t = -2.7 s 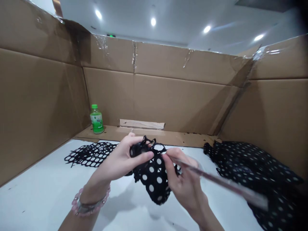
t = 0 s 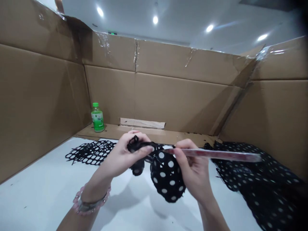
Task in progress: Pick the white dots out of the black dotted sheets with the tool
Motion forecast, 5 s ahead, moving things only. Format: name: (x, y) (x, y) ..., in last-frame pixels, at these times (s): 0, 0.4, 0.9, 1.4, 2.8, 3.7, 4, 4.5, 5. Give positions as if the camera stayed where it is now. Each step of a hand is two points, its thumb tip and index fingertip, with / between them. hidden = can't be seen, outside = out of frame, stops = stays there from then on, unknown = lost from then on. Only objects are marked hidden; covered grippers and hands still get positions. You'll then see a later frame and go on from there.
black sheet with white dots: (164, 169) (168, 172) (168, 178) (161, 166) (170, 169) (162, 165) (164, 155) (162, 165) (164, 167)
long thin reddish picking tool: (213, 155) (213, 152) (213, 152) (222, 179) (215, 150) (225, 189) (233, 162) (227, 159) (222, 157)
left hand: (152, 146)/(147, 151) (159, 154)/(151, 149) (159, 154)/(155, 152) (159, 153)/(151, 157) (157, 156)/(150, 151) (159, 154)/(153, 151) (156, 144)/(147, 145) (162, 159)/(152, 156) (162, 158)/(153, 158)
right hand: (175, 149)/(175, 159) (176, 149)/(178, 160) (176, 152)/(178, 161) (170, 156)/(170, 165) (180, 150)/(177, 158) (173, 157)/(172, 164) (186, 150)/(182, 153) (183, 154)/(180, 162) (182, 154)/(179, 163)

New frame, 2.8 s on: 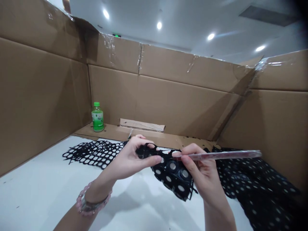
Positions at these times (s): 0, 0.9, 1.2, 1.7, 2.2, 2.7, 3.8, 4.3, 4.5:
black sheet with white dots: (171, 172) (163, 167) (166, 158) (164, 167) (165, 170) (168, 166) (163, 162) (164, 177) (161, 176)
long thin reddish picking tool: (217, 155) (227, 194) (234, 168) (229, 164) (223, 162) (232, 171) (235, 160) (220, 157) (219, 158)
left hand: (159, 158)/(152, 154) (161, 157)/(154, 153) (158, 147)/(148, 147) (164, 162)/(153, 158) (163, 161)/(154, 160) (165, 159)/(152, 163) (160, 160)/(156, 152) (164, 150)/(159, 158) (164, 151)/(157, 158)
right hand: (182, 153)/(179, 161) (175, 160)/(174, 167) (188, 154)/(184, 157) (185, 158)/(182, 165) (184, 157)/(181, 166) (179, 160)/(178, 168) (193, 151)/(187, 157) (182, 151)/(179, 159) (182, 152)/(178, 161)

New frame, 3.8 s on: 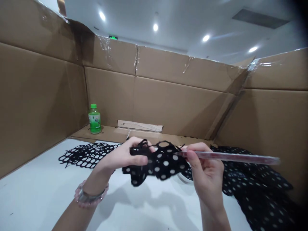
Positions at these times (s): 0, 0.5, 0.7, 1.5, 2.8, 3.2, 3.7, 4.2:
black sheet with white dots: (159, 162) (159, 176) (157, 175) (154, 176) (157, 172) (155, 169) (198, 171) (188, 169)
long thin reddish picking tool: (226, 157) (213, 155) (212, 155) (203, 194) (194, 178) (186, 180) (236, 160) (238, 154)
left hand: (155, 160)/(153, 152) (160, 150)/(155, 158) (160, 150)/(154, 158) (161, 152)/(158, 158) (163, 152)/(164, 149) (159, 140)/(159, 147) (179, 147)/(176, 150) (182, 134)/(188, 150)
right hand: (187, 150)/(182, 156) (177, 150)/(174, 158) (177, 151)/(174, 160) (171, 160)/(166, 162) (167, 151)/(181, 162) (167, 154)/(180, 163) (205, 149)/(221, 152) (205, 142)/(217, 145)

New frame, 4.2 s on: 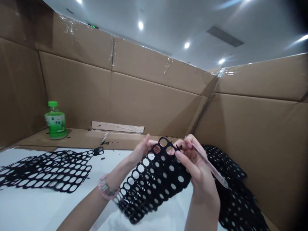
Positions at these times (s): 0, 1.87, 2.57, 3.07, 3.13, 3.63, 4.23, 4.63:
black sheet with white dots: (156, 182) (176, 186) (149, 174) (159, 172) (159, 173) (170, 186) (167, 172) (148, 178)
long thin reddish picking tool: (206, 161) (211, 163) (192, 162) (194, 177) (193, 179) (227, 181) (209, 160) (188, 168)
right hand: (175, 149)/(187, 151) (182, 161)/(186, 153) (158, 158)/(175, 152) (160, 153)/(179, 156) (160, 154)/(178, 157) (188, 164)/(201, 160) (180, 151)/(188, 148) (158, 156)/(173, 154)

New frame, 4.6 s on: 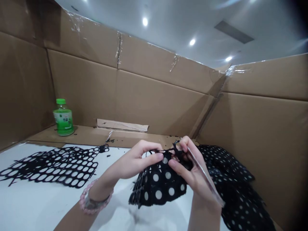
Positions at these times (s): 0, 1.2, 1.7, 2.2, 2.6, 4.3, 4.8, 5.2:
black sheet with white dots: (160, 180) (169, 171) (198, 199) (178, 189) (165, 176) (196, 182) (178, 184) (158, 194)
long thin reddish picking tool: (202, 171) (208, 169) (239, 177) (224, 171) (195, 161) (241, 184) (223, 174) (194, 175)
small black-rimmed white dot: hidden (162, 149) (173, 162) hidden hidden hidden hidden hidden
left hand: (165, 155)/(163, 159) (162, 145)/(161, 145) (177, 157)/(175, 158) unknown
right hand: (169, 157)/(185, 155) (174, 151)/(189, 152) (201, 169)/(207, 161) (189, 164)/(197, 156) (172, 159)/(185, 154) (201, 168)/(213, 160) (183, 179)/(202, 160) (167, 180)/(182, 161)

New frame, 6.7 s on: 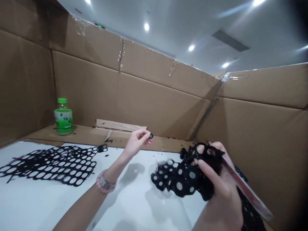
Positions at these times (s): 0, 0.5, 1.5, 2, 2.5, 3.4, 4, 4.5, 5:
black sheet with white dots: (188, 173) (182, 183) (172, 169) (192, 187) (171, 181) (173, 176) (188, 177) (177, 176) (161, 175)
long thin reddish picking tool: (242, 184) (218, 175) (196, 173) (229, 184) (217, 179) (211, 180) (223, 177) (206, 170) (197, 168)
right hand: (198, 159)/(207, 151) (185, 164)/(191, 156) (167, 156)/(179, 151) (194, 175)/(200, 161) (183, 165)/(191, 157) (172, 160)/(189, 155) (190, 168)/(199, 158) (178, 157)/(186, 151) (166, 171)/(179, 152)

